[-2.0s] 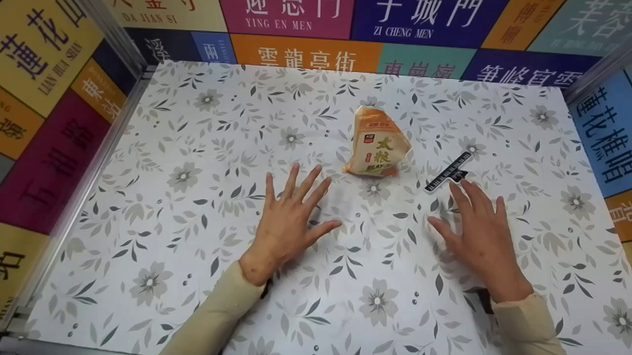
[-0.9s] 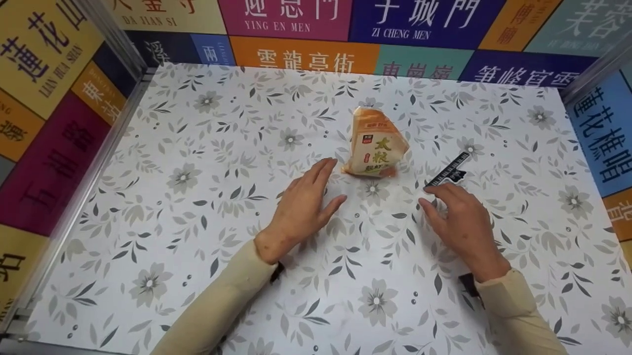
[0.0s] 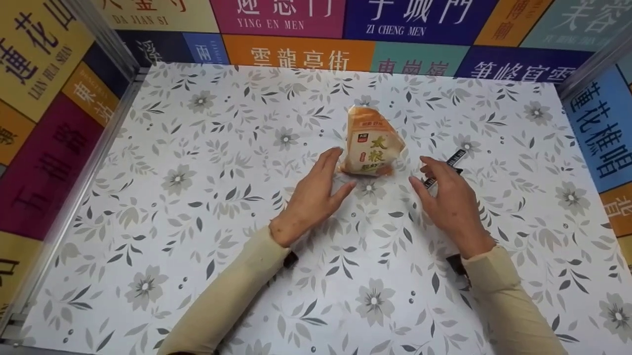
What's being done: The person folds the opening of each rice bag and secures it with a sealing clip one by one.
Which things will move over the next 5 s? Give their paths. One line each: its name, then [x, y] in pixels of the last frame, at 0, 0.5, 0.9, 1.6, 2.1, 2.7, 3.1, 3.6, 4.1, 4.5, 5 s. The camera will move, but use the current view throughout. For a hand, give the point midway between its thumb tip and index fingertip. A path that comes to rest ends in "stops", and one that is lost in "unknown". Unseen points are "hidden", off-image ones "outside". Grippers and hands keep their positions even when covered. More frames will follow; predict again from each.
left hand: [354, 160] [361, 155] [361, 154] [360, 152] [361, 148] [369, 140] [375, 136] [376, 130] [375, 129] [379, 126] [383, 120]
right hand: [422, 164] [412, 155] [406, 152] [400, 145] [404, 145] [405, 144] [404, 144] [404, 144] [399, 138] stops

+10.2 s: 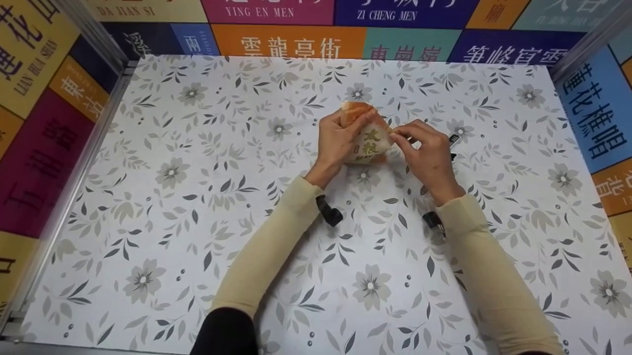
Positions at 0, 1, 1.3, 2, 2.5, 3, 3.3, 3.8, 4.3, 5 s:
black sealing clip: [452, 143] [452, 143] [452, 143] [437, 157] [437, 157] [437, 157] [436, 157] [440, 163] [450, 161] [444, 152]
right hand: [396, 130] [400, 134] [400, 133] [453, 142] [464, 150] [454, 156] [451, 159] [456, 155] [465, 142] [457, 141]

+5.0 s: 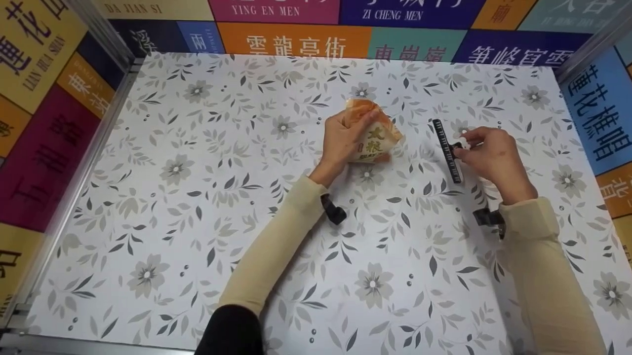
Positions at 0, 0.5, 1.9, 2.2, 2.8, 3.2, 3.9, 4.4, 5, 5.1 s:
black sealing clip: [448, 151] [440, 141] [421, 147] [418, 151] [414, 152] [415, 151] [409, 148] [405, 145] [401, 140] [401, 139]
right hand: [461, 141] [455, 132] [438, 139] [437, 143] [432, 145] [432, 143] [427, 140] [422, 135] [417, 131] [417, 130]

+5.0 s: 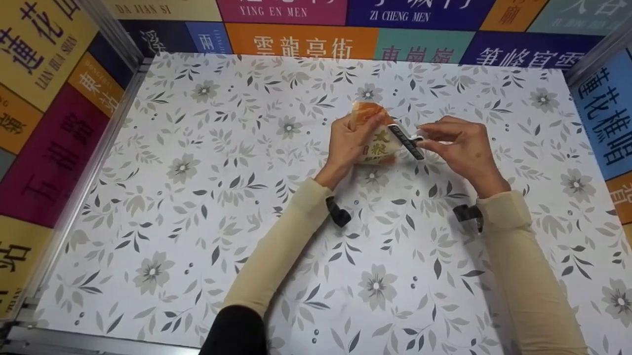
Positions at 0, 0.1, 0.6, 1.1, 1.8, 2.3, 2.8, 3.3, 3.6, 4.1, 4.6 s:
black sealing clip: [407, 142] [407, 141] [407, 140] [408, 140] [404, 136] [404, 137] [403, 135] [401, 133] [399, 130] [395, 126] [393, 124]
left hand: [387, 108] [387, 108] [385, 107] [382, 107] [383, 107] [380, 107] [382, 106] [381, 108] [380, 111] [381, 110] [374, 118]
right hand: [423, 133] [423, 132] [424, 130] [423, 130] [421, 126] [421, 127] [422, 125] [420, 122] [417, 119] [415, 115] [413, 112]

